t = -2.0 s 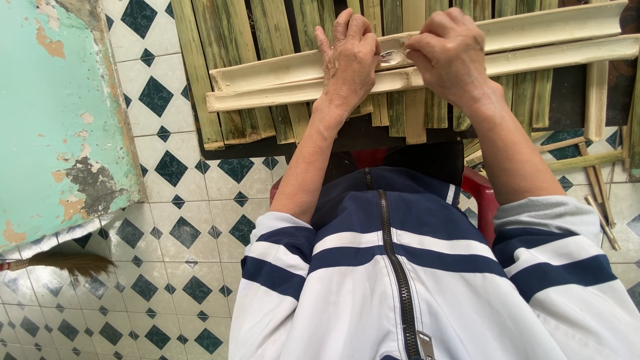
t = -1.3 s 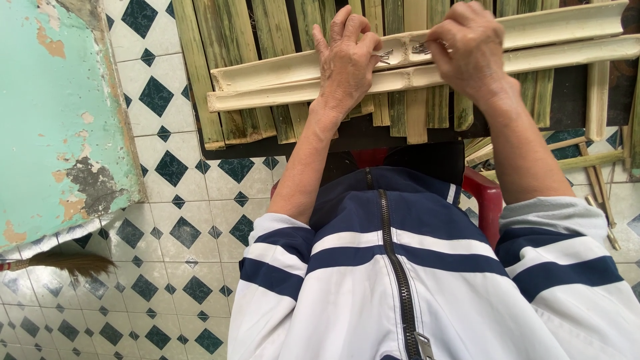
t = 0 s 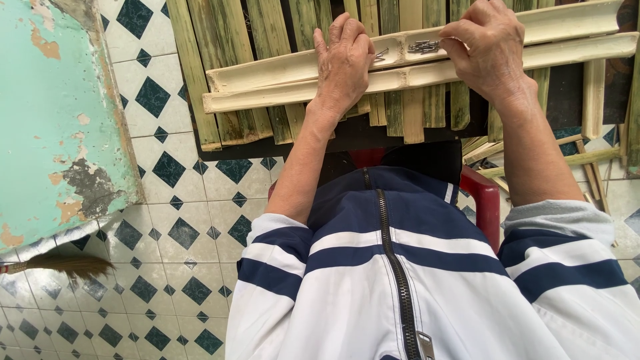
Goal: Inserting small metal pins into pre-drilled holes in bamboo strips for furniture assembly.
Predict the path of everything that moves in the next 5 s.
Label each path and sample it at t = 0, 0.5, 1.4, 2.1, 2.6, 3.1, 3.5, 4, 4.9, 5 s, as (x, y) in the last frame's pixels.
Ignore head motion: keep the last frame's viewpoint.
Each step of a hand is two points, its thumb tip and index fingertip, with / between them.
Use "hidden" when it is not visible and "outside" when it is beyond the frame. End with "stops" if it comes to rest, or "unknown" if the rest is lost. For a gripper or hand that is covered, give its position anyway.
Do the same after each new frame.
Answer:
left hand: (363, 52)/(368, 57) (374, 53)/(376, 53) (376, 55)/(371, 55) (359, 48)/(366, 56) (357, 50)/(352, 53) (389, 46)/(390, 50) (436, 36)/(429, 36) (401, 95)/(384, 57) (393, 90)/(382, 60) (394, 89)/(382, 60)
right hand: (444, 32)/(446, 33) (386, 46)/(392, 51) (455, 25)/(458, 32) (412, 36)/(421, 40) (403, 43)/(398, 48) (437, 30)/(444, 30) (436, 30)/(444, 35) (458, 22)/(460, 25) (448, 31)/(448, 31) (435, 44)/(443, 33)

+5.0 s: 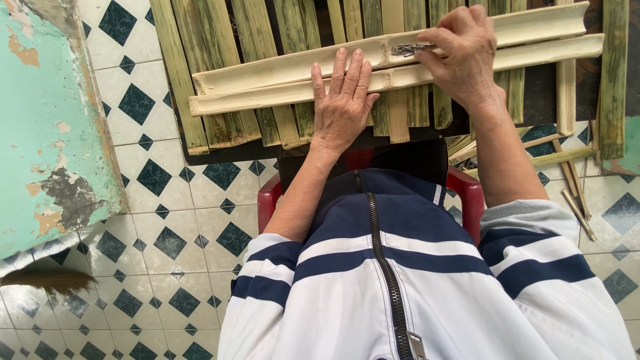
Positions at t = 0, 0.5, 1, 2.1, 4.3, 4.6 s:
wide pale split bamboo strip: (392, 51) (392, 51) (392, 51) (393, 50) (387, 2) (413, 12)
left hand: (379, 90)/(368, 62) (378, 90)/(366, 61) (378, 90)/(368, 63) (378, 39)/(366, 43) unknown
right hand: (417, 47)/(424, 35) (405, 45)/(415, 40) (446, 33)/(450, 35) (453, 32)/(455, 30) outside outside

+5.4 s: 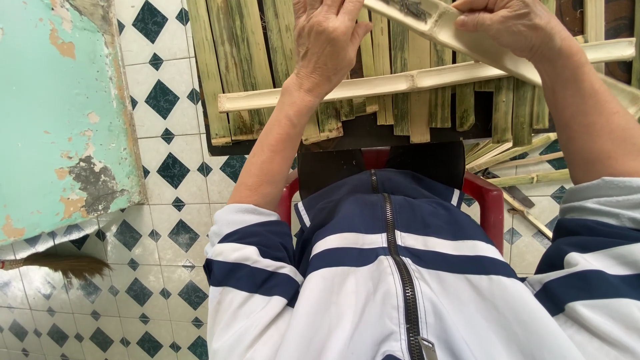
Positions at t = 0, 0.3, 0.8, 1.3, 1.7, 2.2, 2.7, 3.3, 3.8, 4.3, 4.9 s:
wide pale split bamboo strip: (475, 42) (456, 41) (443, 51) (436, 52) stops
bunch of small metal pins: (412, 10) (394, 38) (383, 56) (371, 60) stops
left hand: (372, 24)/outside (356, 63)/(345, 4) (345, 81)/(333, 43) (341, 77)/(328, 48) (342, 72)/(328, 51) (347, 71)/(336, 46) (347, 71)/(336, 47) (350, 61)/(348, 61) (329, 61)/(343, 54) (341, 53)/(351, 57) (350, 58)/(352, 63)
right hand: (464, 23)/(449, 14) (453, 34)/(444, 25) (437, 43)/(434, 41) (428, 41)/(425, 37) (427, 41)/(426, 37) (426, 40)/(426, 36) (386, 53)/(390, 53) (374, 53)/(377, 57) (370, 53)/(370, 54) (367, 47)/(374, 50) (437, 45)/(438, 46)

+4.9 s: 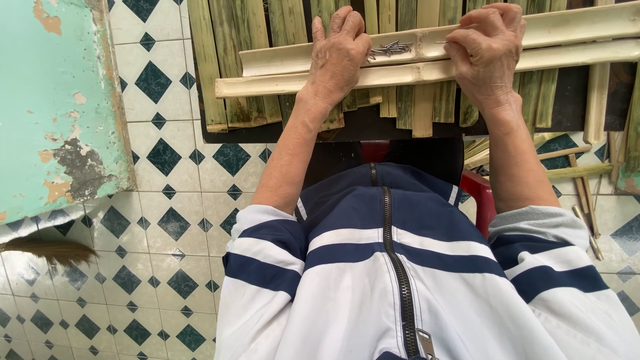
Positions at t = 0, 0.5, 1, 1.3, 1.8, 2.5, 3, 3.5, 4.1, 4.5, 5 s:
left hand: (356, 47)/(358, 52) (366, 42)/(370, 50) (373, 40)/(371, 40) (368, 49)/(365, 43) (362, 40)/(364, 42) (365, 47)/(363, 46) (379, 35)/(375, 41) (361, 36)/(376, 34) (366, 36)/(377, 36) (366, 35)/(374, 37) (375, 33)/(378, 40)
right hand: (447, 37)/(449, 39) (399, 45)/(407, 40) (416, 39)/(424, 43) (438, 32)/(441, 37) (387, 46)/(388, 51) (421, 32)/(427, 38) (439, 35)/(444, 39) (405, 39)/(410, 44) (404, 41)/(407, 41) (397, 41)/(404, 40) (412, 33)/(420, 37)

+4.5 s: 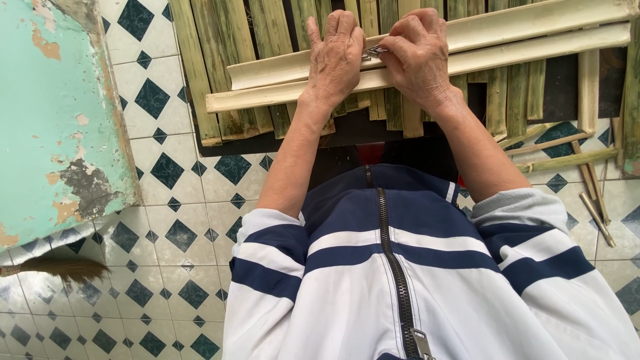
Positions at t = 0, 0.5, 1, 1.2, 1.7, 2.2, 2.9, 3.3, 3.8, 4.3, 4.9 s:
left hand: (347, 42)/(356, 43) (356, 39)/(360, 46) (356, 41)/(361, 45) (345, 41)/(359, 43) (349, 47)/(364, 44) (350, 40)/(357, 46) (368, 40)/(365, 45) (352, 44)/(363, 43) (368, 38)/(370, 41) (363, 42)/(366, 47) (366, 42)/(370, 46)
right hand: (377, 47)/(384, 45) (392, 37)/(401, 41) (438, 31)/(441, 36) (427, 30)/(429, 33) (377, 43)/(384, 38) (426, 32)/(431, 37) (387, 40)/(390, 41) (385, 41)/(389, 42) (396, 33)/(404, 37) (436, 26)/(437, 31) (388, 44)/(398, 49)

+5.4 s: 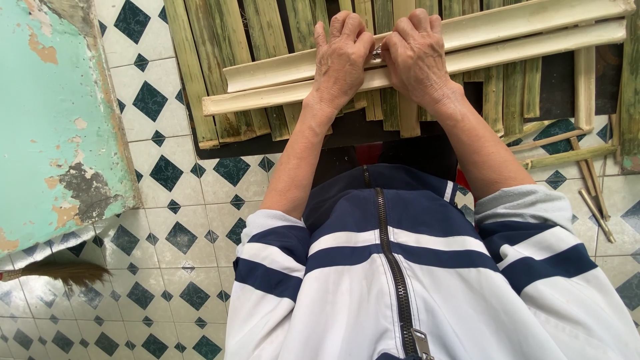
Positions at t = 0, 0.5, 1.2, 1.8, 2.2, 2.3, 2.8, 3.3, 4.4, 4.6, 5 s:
left hand: (367, 43)/(364, 48) (366, 47)/(366, 48) (370, 46)/(363, 50) (372, 48)/(365, 49) (375, 46)/(367, 33) (376, 45)/(367, 33) (371, 42)/(364, 34) (351, 34)/(364, 29) (361, 37)/(357, 38) (353, 43)/(351, 44) (348, 53)/(344, 55)
right hand: (385, 40)/(393, 50) (383, 42)/(391, 47) (377, 45)/(389, 50) (398, 36)/(404, 42) (440, 26)/(446, 34) (436, 23)/(442, 30) (377, 31)/(379, 30) (370, 29)/(378, 36) (366, 29)/(375, 36) (392, 27)/(400, 31) (438, 22)/(446, 31)

